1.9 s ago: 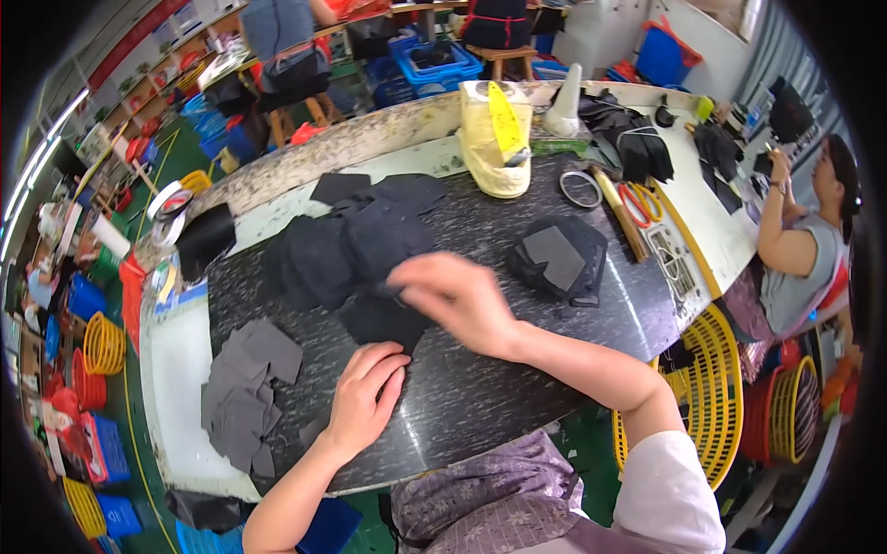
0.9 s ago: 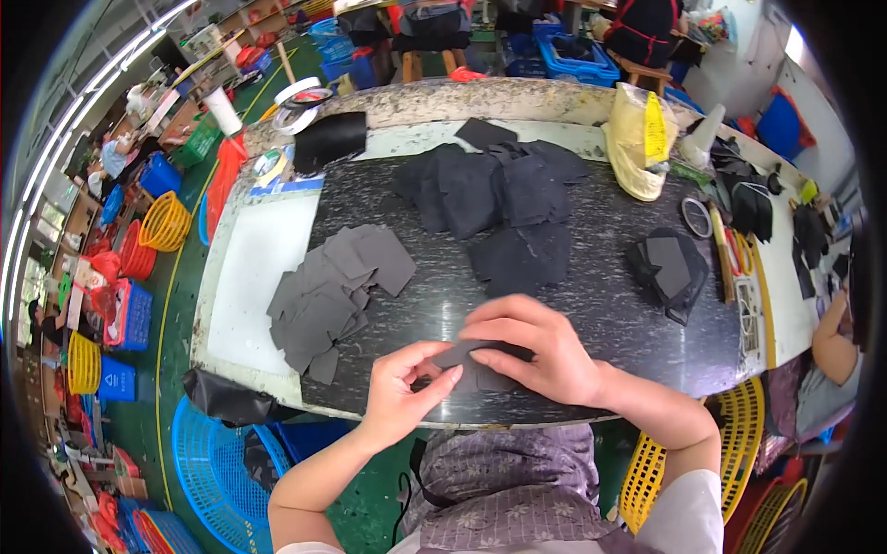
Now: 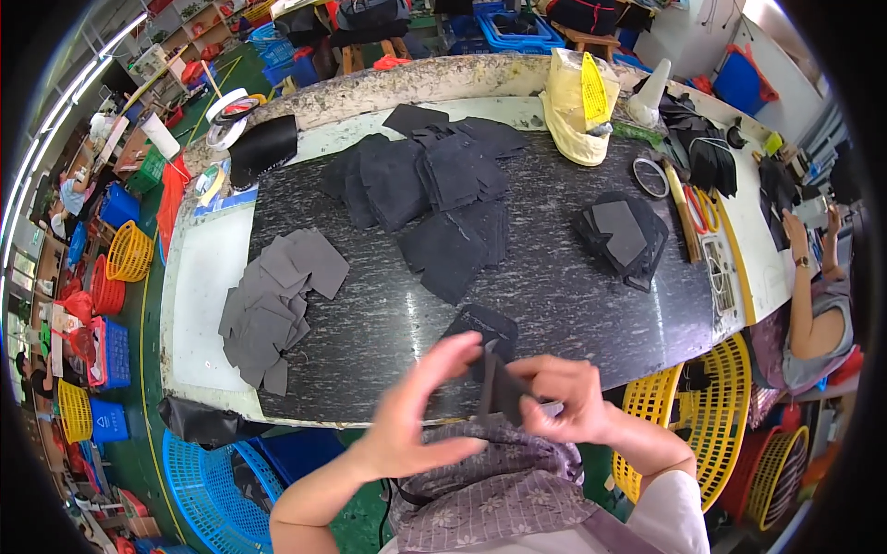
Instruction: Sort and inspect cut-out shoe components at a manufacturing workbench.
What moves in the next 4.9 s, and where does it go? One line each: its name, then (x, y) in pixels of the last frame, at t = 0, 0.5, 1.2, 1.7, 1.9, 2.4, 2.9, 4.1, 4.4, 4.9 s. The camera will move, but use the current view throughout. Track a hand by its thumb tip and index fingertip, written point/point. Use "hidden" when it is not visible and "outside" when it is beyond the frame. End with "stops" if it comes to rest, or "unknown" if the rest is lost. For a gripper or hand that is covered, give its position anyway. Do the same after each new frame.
grey notched piece: (502, 391) (496, 394) (520, 415) (485, 384) (481, 351) (456, 355) (438, 357) (456, 352) (408, 296) hidden
black notched fabric piece: hidden hidden hidden hidden hidden hidden hidden (493, 263) (459, 347) (461, 329)
left hand: (469, 424)/(460, 346) (463, 372)/(481, 350) (393, 389)/(410, 387) (458, 394)/(456, 383) (455, 358)/(456, 345) (426, 374)/(437, 343) (416, 387)/(432, 346) (420, 274)/(427, 260) (356, 240)/(432, 232) (347, 368)/(346, 347)
right hand: (522, 404)/(539, 406) (529, 407)/(536, 417) (548, 415)/(550, 427) (510, 397)/(506, 386) (502, 363)/(495, 346) (482, 359)/(476, 344) (452, 383)/(448, 373) (532, 295)/(520, 283) (483, 404)/(481, 351) (424, 401)/(407, 378)

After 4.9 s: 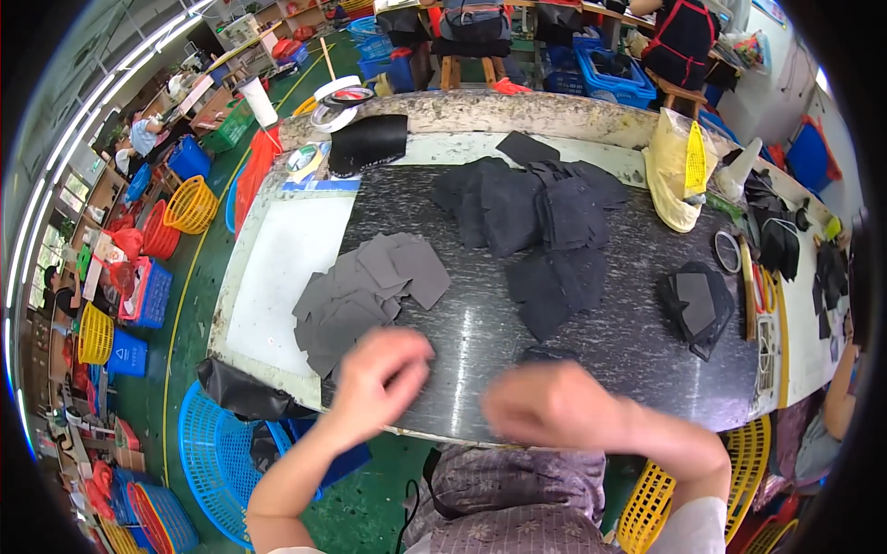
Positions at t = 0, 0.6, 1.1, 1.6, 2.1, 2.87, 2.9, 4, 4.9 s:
grey notched piece: (421, 271) (534, 392) (523, 458) (544, 389) (537, 397) stops
black notched fabric piece: hidden hidden (547, 297) (547, 297) (539, 300) (556, 362) stops
grey notched piece: hidden hidden hidden hidden hidden (428, 302) (432, 307) (537, 390) (561, 379)
left hand: (427, 378)/(432, 358) (511, 398)/(520, 351) (519, 470)/(537, 437) (524, 396)/(538, 360) (534, 377)/(537, 352) (419, 336)/(402, 277) (423, 337)/(409, 278) (513, 399)/(525, 367) (523, 375)/(525, 364)
right hand: (500, 425)/(490, 400) (540, 388)/(529, 362) (550, 468)/(534, 460) (562, 402)/(562, 387) (549, 325)/(546, 316) (438, 283)/(415, 259) (442, 287)/(420, 263) (542, 445)/(554, 395) (569, 329)/(568, 308)

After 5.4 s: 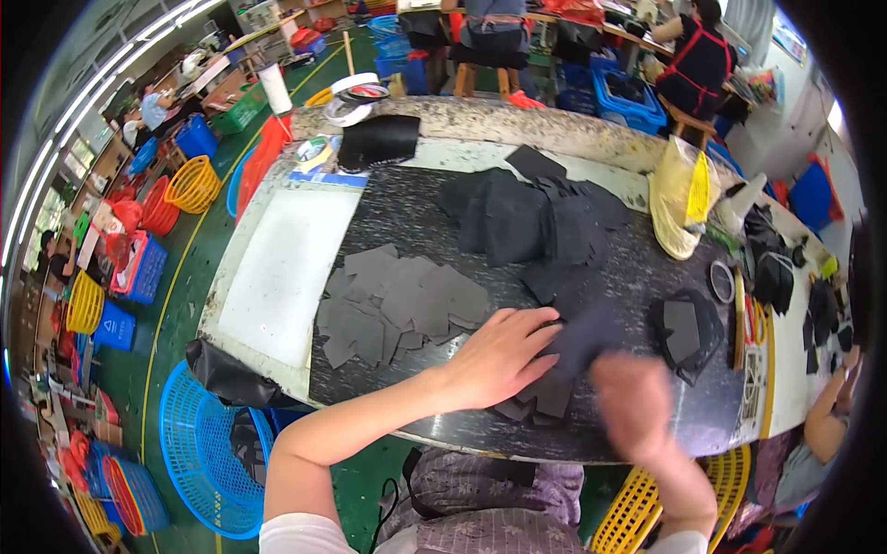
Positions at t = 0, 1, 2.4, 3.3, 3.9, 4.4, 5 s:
black notched fabric piece: (585, 332) (552, 408) hidden hidden hidden hidden hidden
stack of paired black and grey pieces: (686, 332) (686, 332) (686, 365) (235, 486) hidden hidden hidden
black notched fabric piece: hidden hidden hidden hidden (600, 256) (693, 241) (563, 384)
left hand: (541, 368)/(552, 328) (466, 369)/(472, 316) (655, 393)/(686, 310) (250, 495)/(224, 473) (237, 407)/(225, 388) (584, 289)/(586, 225) (403, 341)/(388, 276)
right hand: (596, 388)/(605, 365) (571, 376)/(574, 366) (656, 393)/(693, 348) (608, 237)/(601, 229) (592, 294)/(588, 281) (709, 234)/(700, 228) (471, 312)/(468, 277)

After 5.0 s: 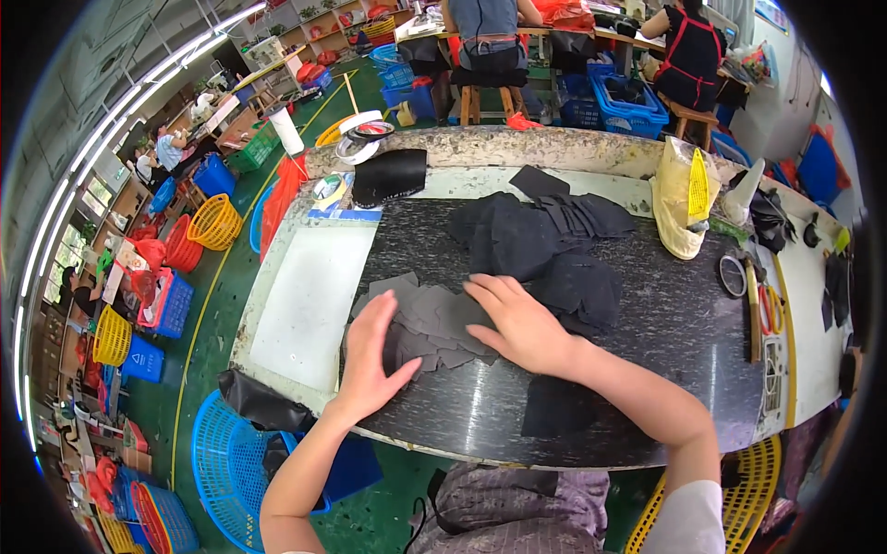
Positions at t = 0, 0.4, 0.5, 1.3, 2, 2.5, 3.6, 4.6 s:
grey notched piece: (464, 319) (492, 330) (544, 342) (553, 408) (559, 408) hidden hidden hidden
black notched fabric piece: hidden hidden hidden (576, 284) (641, 249) (555, 412) stops
grey notched piece: hidden hidden hidden hidden hidden (471, 334) (581, 375) (576, 401)
grey notched piece: hidden hidden hidden hidden hidden (446, 319) (450, 381) (537, 346)
left hand: (416, 363)/(397, 303) (428, 351)/(441, 309) (427, 354)/(435, 308) (525, 423)/(547, 402) (573, 369)/(587, 305) (439, 329)/(452, 309) (459, 336)/(463, 343) (548, 318)/(543, 319)
right hand: (477, 330)/(471, 299) (523, 314)/(518, 305) (565, 327)/(561, 304) (585, 389)/(582, 376) (665, 245)/(659, 243) (489, 372)/(482, 341) (596, 390)/(594, 383) (571, 305)/(571, 296)

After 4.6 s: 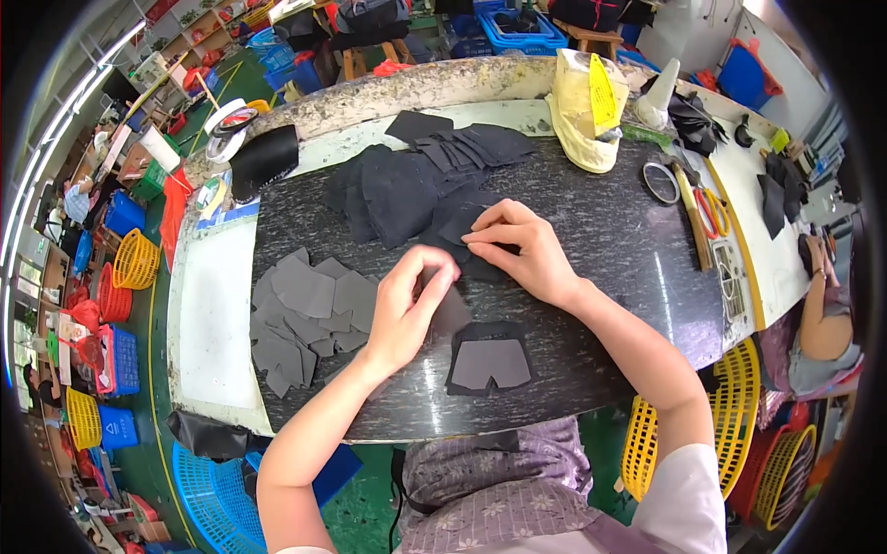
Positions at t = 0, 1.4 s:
grey notched piece: (446, 305) (486, 341)
black notched fabric piece: (464, 226) (478, 312)
left hand: (450, 271)/(447, 273) (362, 383)/(343, 358)
right hand: (477, 250)/(474, 240) (502, 288)/(499, 262)

